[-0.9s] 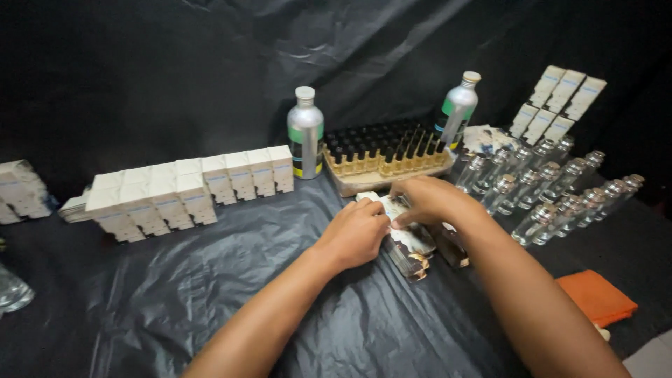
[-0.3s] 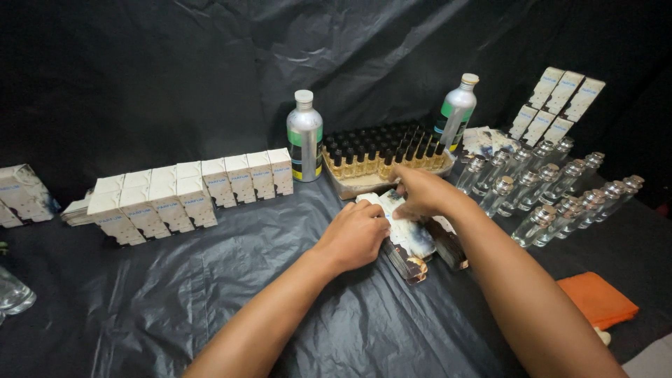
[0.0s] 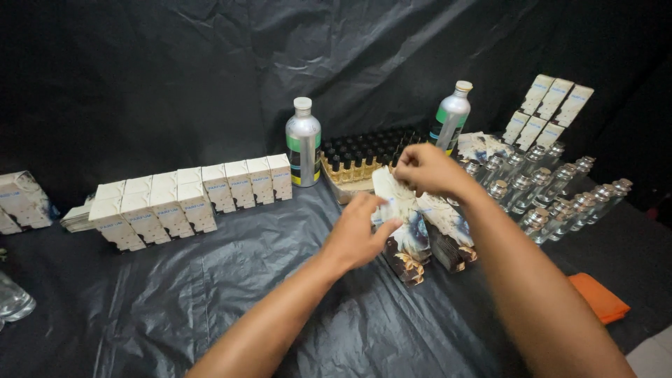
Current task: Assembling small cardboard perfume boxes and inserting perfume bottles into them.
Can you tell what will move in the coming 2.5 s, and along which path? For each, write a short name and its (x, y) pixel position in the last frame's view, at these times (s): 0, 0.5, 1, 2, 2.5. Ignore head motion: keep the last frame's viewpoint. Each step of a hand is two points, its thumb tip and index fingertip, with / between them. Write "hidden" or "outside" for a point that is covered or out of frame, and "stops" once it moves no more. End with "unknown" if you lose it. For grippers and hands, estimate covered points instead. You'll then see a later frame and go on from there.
printed cardboard perfume box: (401, 209) (372, 200) (329, 205) (219, 226) (218, 225)
left hand: (397, 222)/(386, 205) (393, 207)/(375, 182) (345, 188)/(337, 187) (217, 206)/(210, 213) (217, 204)/(214, 212)
right hand: (396, 172)/(399, 176) (366, 168)/(372, 166) (340, 196)/(349, 146) (243, 246)/(243, 205) (240, 238)/(244, 196)

